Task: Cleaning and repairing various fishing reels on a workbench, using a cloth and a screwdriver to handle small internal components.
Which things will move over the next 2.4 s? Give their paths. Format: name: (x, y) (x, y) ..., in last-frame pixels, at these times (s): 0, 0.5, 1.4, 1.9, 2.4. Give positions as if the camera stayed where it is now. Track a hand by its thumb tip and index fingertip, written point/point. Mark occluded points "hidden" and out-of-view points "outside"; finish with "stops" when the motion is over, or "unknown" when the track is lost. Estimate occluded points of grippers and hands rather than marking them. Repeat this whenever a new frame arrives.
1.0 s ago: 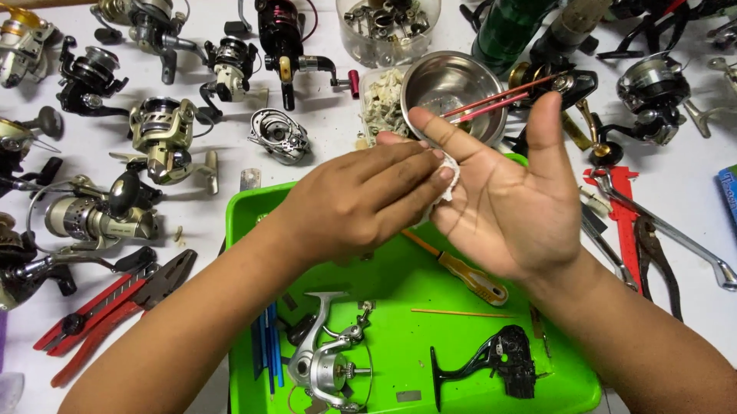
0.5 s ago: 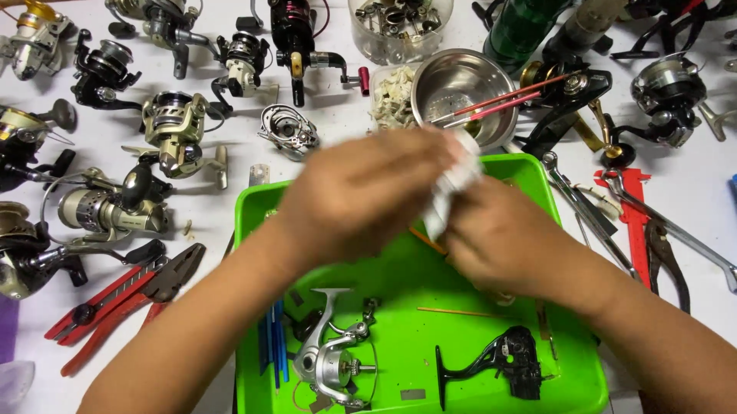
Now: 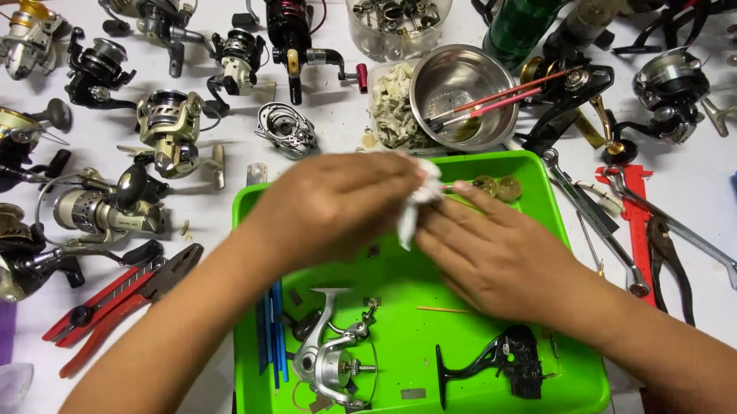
white cloth: (419, 198) (420, 206) (489, 270) hidden hidden
left hand: (409, 209)/(424, 183) (409, 213)/(430, 195) (467, 287)/(463, 270) (229, 294)/(226, 243) (113, 305)/(130, 300)
right hand: (435, 265)/(415, 229) (446, 285)/(409, 251) (486, 279)/(454, 228) (460, 276)/(445, 273) (480, 282)/(463, 268)

